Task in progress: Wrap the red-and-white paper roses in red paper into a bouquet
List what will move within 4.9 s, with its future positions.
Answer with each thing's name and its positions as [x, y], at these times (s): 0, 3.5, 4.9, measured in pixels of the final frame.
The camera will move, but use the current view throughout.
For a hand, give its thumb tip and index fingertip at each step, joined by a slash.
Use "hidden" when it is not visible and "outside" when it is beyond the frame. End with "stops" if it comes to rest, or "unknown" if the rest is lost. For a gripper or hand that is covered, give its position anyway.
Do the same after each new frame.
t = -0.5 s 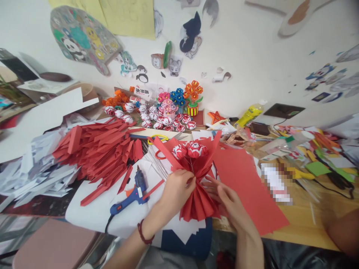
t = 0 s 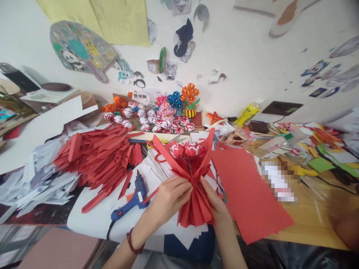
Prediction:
bouquet of red-and-white paper roses in red wrapping: [191, 170] [211, 182] [179, 179]
left hand: [191, 190]/[193, 191] [182, 199]/[188, 200] [178, 207]/[181, 208]
right hand: [201, 178]/[195, 177] [204, 193]/[203, 185] [192, 206]/[201, 175]

